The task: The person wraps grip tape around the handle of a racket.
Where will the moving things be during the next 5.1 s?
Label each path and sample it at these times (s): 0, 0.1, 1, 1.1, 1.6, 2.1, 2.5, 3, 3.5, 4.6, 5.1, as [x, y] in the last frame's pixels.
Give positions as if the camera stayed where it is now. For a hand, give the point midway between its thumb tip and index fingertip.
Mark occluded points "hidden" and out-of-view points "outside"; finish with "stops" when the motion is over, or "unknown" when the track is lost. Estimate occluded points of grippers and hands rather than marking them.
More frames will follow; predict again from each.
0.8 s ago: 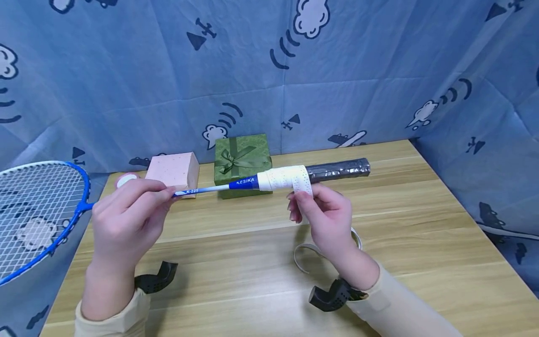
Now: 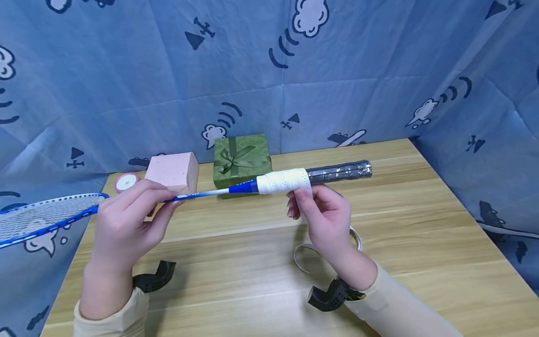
right hand: [305, 196] [304, 197] [304, 196] [304, 196] [303, 196] [304, 192] [305, 191] [305, 192] [302, 193] [309, 186] [308, 185]

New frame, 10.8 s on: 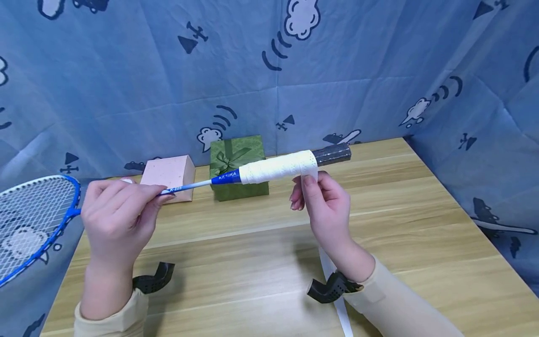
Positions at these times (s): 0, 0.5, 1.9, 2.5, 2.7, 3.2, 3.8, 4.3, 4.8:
white grip tape: [291, 165] [292, 168] [293, 177] [289, 172] stops
left hand: [175, 189] [175, 194] [181, 200] [173, 199] [176, 199] [178, 200] [177, 198] [176, 197] [173, 190]

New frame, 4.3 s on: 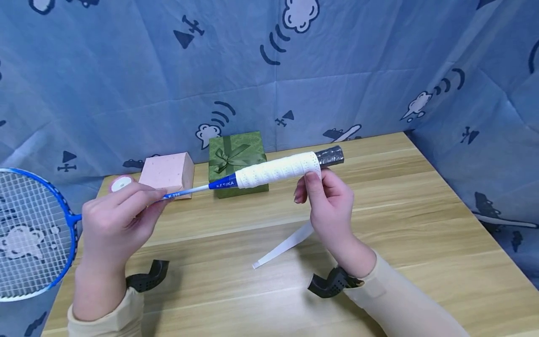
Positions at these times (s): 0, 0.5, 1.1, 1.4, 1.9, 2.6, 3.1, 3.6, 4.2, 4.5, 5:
blue and white badminton racket: [183, 192] [178, 187] [179, 192] [175, 188] [176, 192] [180, 194] [177, 196] [179, 197] [177, 198] [179, 197] [173, 197]
white grip tape: [289, 167] [287, 167] [286, 170] [284, 168] [285, 166] [286, 167] [283, 166] [282, 166] [280, 167] [281, 166] [276, 169]
left hand: [174, 196] [169, 189] [172, 196] [169, 192] [173, 196] [178, 199] [175, 203] [179, 205] [176, 207] [180, 204] [175, 200]

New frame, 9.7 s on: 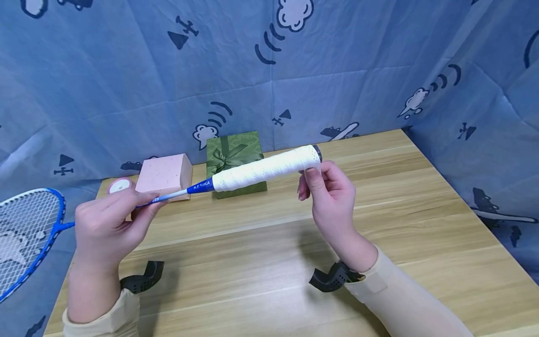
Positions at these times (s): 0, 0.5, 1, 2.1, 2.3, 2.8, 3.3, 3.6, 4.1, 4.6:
left hand: [167, 203] [170, 203] [172, 205] [174, 210] [175, 211] [176, 209] [179, 207] [174, 209] [178, 206] [180, 209]

